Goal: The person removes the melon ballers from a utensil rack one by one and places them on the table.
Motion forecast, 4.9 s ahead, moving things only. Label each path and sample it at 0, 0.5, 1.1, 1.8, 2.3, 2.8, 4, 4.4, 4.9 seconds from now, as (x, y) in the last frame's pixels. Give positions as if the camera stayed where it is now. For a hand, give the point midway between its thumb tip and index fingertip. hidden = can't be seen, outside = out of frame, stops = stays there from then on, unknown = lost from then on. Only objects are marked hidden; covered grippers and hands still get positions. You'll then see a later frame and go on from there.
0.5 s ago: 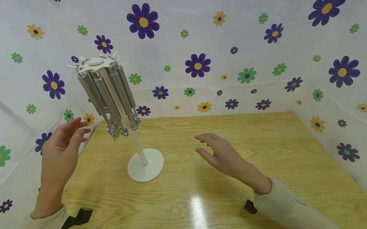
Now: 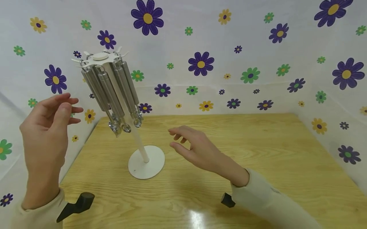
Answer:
steel melon baller with small oval scoop: (114, 101) (114, 101) (114, 101) (115, 99) (114, 100) (114, 106) (148, 124) (171, 130) (187, 132)
white rotating utensil rack: (124, 108) (124, 108) (122, 106) (120, 90) (119, 90) (120, 95) (123, 109) stops
left hand: (74, 98) (80, 76) (83, 66) (92, 63) (92, 62) (91, 64) (90, 66) stops
right hand: (171, 138) (149, 125) (128, 113) (124, 104) (118, 103) (117, 109) (146, 123) (168, 129) (184, 131)

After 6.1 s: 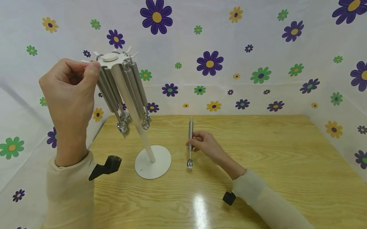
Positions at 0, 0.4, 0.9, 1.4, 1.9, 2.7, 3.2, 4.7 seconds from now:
steel melon baller with small oval scoop: (190, 142) (188, 144) (191, 145) (192, 145) (192, 146) (192, 147) (192, 148) (193, 150)
right hand: (190, 139) (188, 139) (190, 140) (191, 140) (192, 141) (191, 143) (192, 139) (165, 109)

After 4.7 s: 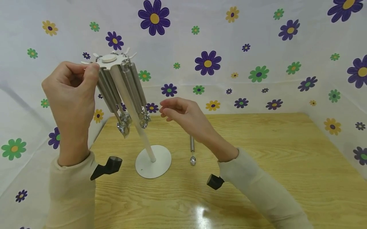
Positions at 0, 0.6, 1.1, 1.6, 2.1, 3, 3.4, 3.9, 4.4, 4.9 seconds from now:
steel melon baller with small fluted scoop: (135, 97) (135, 97) (133, 98) (137, 101) (133, 104) (141, 106) (163, 108) (186, 113) (203, 121) (211, 127)
right hand: (164, 109) (148, 96) (140, 98) (138, 103) (134, 105) (140, 107) (162, 111) (183, 115) (200, 120) (208, 127)

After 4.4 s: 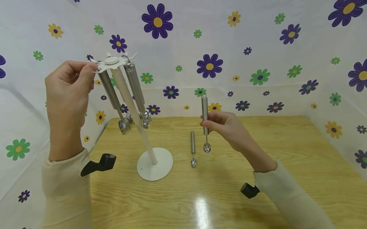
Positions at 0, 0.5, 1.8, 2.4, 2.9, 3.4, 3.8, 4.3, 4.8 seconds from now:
steel melon baller with small fluted scoop: (205, 123) (212, 130) (204, 146) (202, 146) (201, 146) (201, 148) stops
right hand: (202, 123) (209, 129) (203, 142) (201, 140) (200, 140) (200, 143) (200, 143) (201, 142) (203, 130)

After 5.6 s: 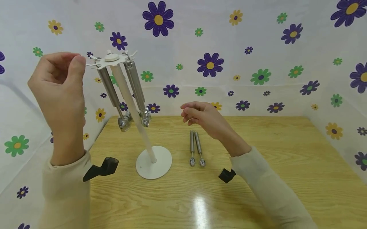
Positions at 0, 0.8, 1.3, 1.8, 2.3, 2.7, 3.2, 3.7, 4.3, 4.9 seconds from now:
steel melon baller with round scoop: (136, 94) (136, 94) (132, 97) (137, 99) (138, 101) (143, 99) (172, 107) (189, 115) (205, 126) (209, 135)
left hand: (87, 58) (97, 64) stops
right hand: (184, 110) (152, 95) (140, 98) (139, 99) (141, 102) (144, 100) (170, 108) (187, 116) (202, 125) (207, 133)

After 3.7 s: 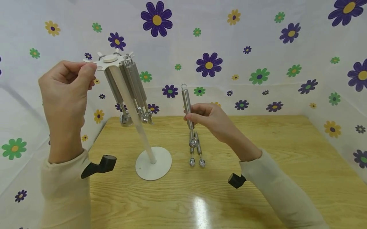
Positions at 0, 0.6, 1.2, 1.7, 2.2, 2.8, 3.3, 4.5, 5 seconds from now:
steel melon baller with round scoop: (189, 116) (204, 126) (209, 135) (215, 142) (211, 144) (208, 145) (208, 147) (206, 149) (206, 150)
left hand: (97, 66) (97, 66) (97, 66) (97, 66) (97, 67) (97, 66) (97, 66) (98, 66) (90, 60)
right hand: (187, 116) (201, 125) (207, 133) (213, 138) (209, 139) (207, 139) (206, 141) (207, 139) (200, 130)

